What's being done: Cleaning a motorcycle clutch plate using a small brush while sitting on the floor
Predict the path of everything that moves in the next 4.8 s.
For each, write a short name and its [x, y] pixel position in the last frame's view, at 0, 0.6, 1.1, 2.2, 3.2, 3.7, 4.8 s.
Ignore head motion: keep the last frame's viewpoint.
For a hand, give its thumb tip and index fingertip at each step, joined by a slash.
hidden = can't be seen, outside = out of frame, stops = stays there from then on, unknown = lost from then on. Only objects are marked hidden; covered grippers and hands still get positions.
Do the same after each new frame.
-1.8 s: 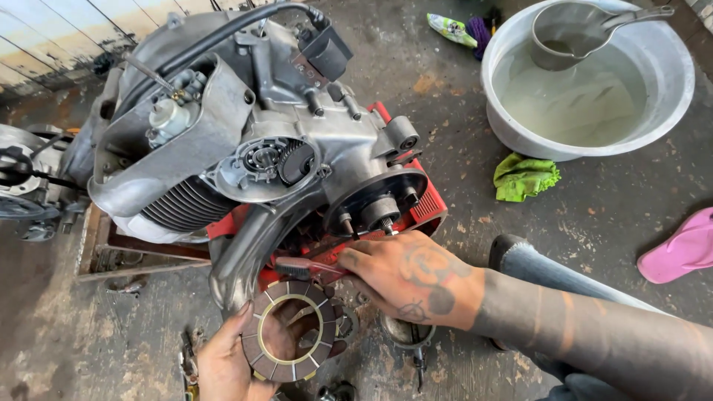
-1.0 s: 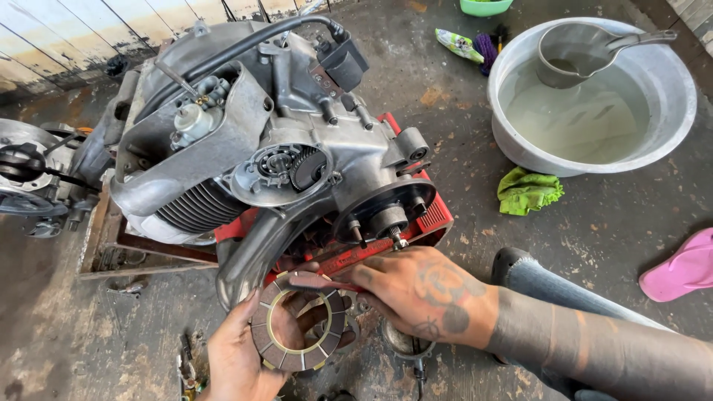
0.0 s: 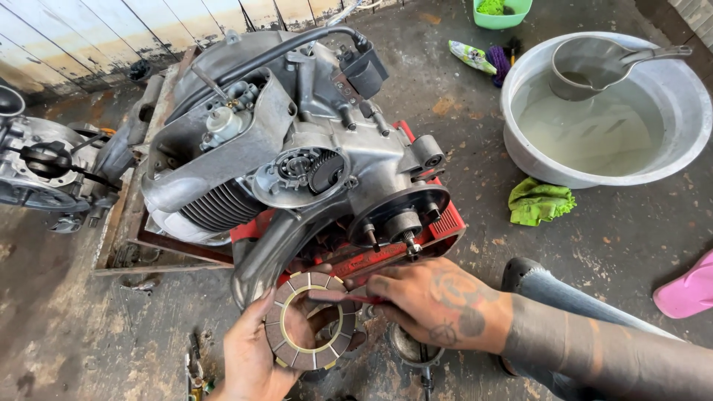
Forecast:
round segmented clutch plate: [310, 321] [307, 324] [308, 328] [285, 327] [281, 320] [286, 321] [283, 371]
small red-handled brush: [358, 297] [361, 305] [371, 282] [345, 332] [350, 331] [354, 315] [338, 360]
left hand: [265, 295]/[295, 293] [267, 299]/[313, 280] [269, 300]/[319, 281] [240, 300]/[298, 271] [237, 294]/[295, 268] [246, 299]/[294, 269] [261, 351]/[294, 322]
right hand: [386, 314]/[372, 296] [391, 320]/[383, 301] [399, 294]/[387, 279] [377, 335]/[357, 322] [382, 333]/[362, 321] [369, 322]/[368, 315] [357, 361]/[354, 362]

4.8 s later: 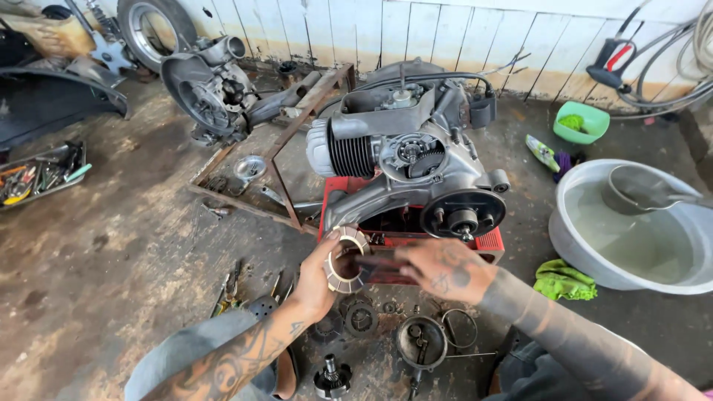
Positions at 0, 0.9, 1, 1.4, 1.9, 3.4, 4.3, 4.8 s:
round segmented clutch plate: [346, 260] [320, 257] [311, 253] [286, 267] [315, 283] [334, 284] [342, 291] [346, 292]
small red-handled brush: [390, 264] [398, 257] [371, 267] [357, 268] [378, 310] [407, 272] [407, 283] [404, 308]
left hand: [334, 237]/[358, 225] [302, 240]/[322, 222] [287, 236]/[310, 218] [247, 251]/[285, 228] [272, 274]/[306, 240] [291, 277]/[325, 241] [301, 281]/[333, 249] [306, 281]/[339, 252]
right hand: [407, 267]/[404, 267] [414, 268]/[408, 259] [389, 280]/[381, 267] [375, 278]/[372, 267] [396, 320]/[388, 305] [423, 285]/[415, 273] [422, 296]/[410, 282] [414, 319]/[412, 308]

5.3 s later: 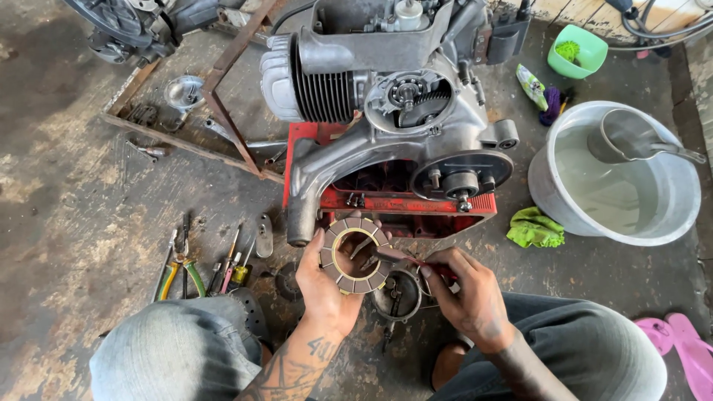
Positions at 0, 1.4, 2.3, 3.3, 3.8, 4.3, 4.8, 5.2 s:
small red-handled brush: [417, 262] [395, 291] [390, 295] [392, 285] [390, 288] [408, 268] [401, 275] [400, 280]
left hand: [320, 233]/[358, 213] [315, 232]/[356, 213] [311, 231]/[342, 215] [311, 231]/[347, 213] [314, 232]/[340, 213] [312, 231]/[345, 213] stops
right hand: [427, 274]/[428, 263] [409, 306]/[409, 294] [406, 307]/[404, 296] [407, 302]/[404, 289] [404, 302]/[408, 298] [418, 283]/[426, 278] [413, 290]/[419, 285] [413, 293]/[418, 290]

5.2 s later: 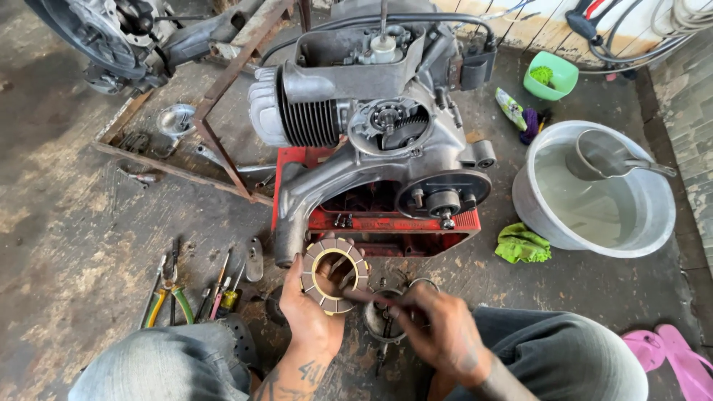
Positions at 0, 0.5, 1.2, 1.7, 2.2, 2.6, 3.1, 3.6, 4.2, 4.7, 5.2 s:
round segmented clutch plate: [334, 275] [339, 275] [372, 296] [375, 304] [377, 305] [378, 306] [367, 296] stops
small red-handled brush: [384, 300] [373, 315] [379, 299] [391, 288] [397, 276] [396, 284] [400, 276] [400, 280] [399, 282] [384, 306] [393, 289]
left hand: [299, 256]/[333, 238] [304, 267]/[326, 255] [320, 267]/[359, 300] [329, 269]/[376, 289] [333, 270]/[386, 260] [331, 270]/[387, 266] [324, 268]/[382, 258] [325, 274]/[371, 252] [329, 272]/[376, 257] [319, 273]/[366, 261] [321, 269]/[373, 266]
right hand: [397, 313]/[402, 310] [386, 327]/[391, 322] [391, 313]/[394, 307] [398, 304]/[401, 295] [405, 292]/[408, 289] [401, 301]/[409, 295] [406, 292]/[411, 289] [405, 296]/[411, 293] [406, 296]/[411, 294] [392, 321]/[396, 311] [400, 304]/[405, 297]

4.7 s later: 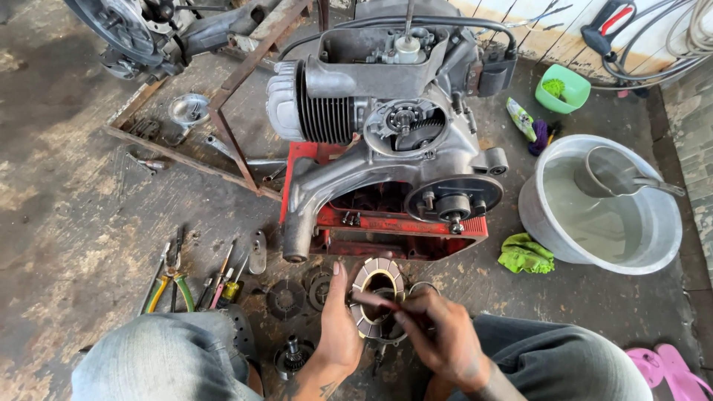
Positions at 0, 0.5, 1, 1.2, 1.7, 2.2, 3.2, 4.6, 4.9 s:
round segmented clutch plate: [378, 297] [378, 300] [382, 305] [383, 302] [376, 309] [382, 306] [354, 284] [345, 275] [346, 276]
small red-handled brush: [393, 305] [403, 289] [411, 286] [398, 303] [409, 283] [406, 294] [389, 315] [414, 295] [412, 296]
left hand: [330, 269]/[377, 260] [333, 266]/[385, 265] [336, 265]/[392, 278] [332, 263]/[390, 289] [330, 264]/[390, 285] [341, 269]/[390, 299] [323, 265]/[354, 241] [307, 259]/[348, 233] [307, 258]/[350, 237]
right hand: [401, 321]/[406, 311] [409, 304]/[415, 298] [413, 298]/[416, 289] [404, 312]/[405, 302] [409, 293]/[416, 286] [407, 302]/[410, 294] [395, 323]/[399, 316] [418, 306]/[423, 300] [415, 306]/[419, 300]

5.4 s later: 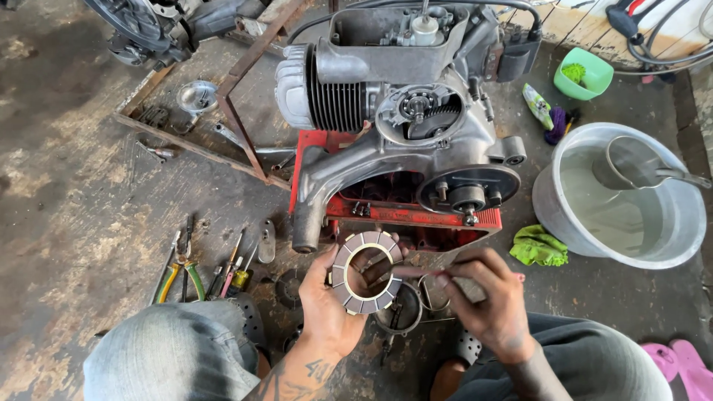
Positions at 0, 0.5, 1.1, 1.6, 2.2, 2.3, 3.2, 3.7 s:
round segmented clutch plate: [367, 272] [366, 274] [380, 286] [384, 295] [396, 309] stops
small red-handled brush: [436, 273] [431, 284] [435, 282] [434, 288] [445, 272] [457, 267] [427, 278] [429, 275]
left hand: [332, 250]/[374, 233] [327, 246]/[375, 232] [349, 255]/[387, 253] [355, 259]/[392, 262] [371, 268]/[409, 276] [369, 270]/[412, 276] [371, 277]/[410, 278] [383, 277]/[416, 274]
right hand: [441, 283]/[448, 274] [434, 294]/[440, 287] [448, 292]/[450, 283] [439, 298]/[444, 289] [447, 284]/[456, 277] [456, 279]/[467, 274] [428, 289]/[435, 284] [431, 284]/[440, 279]

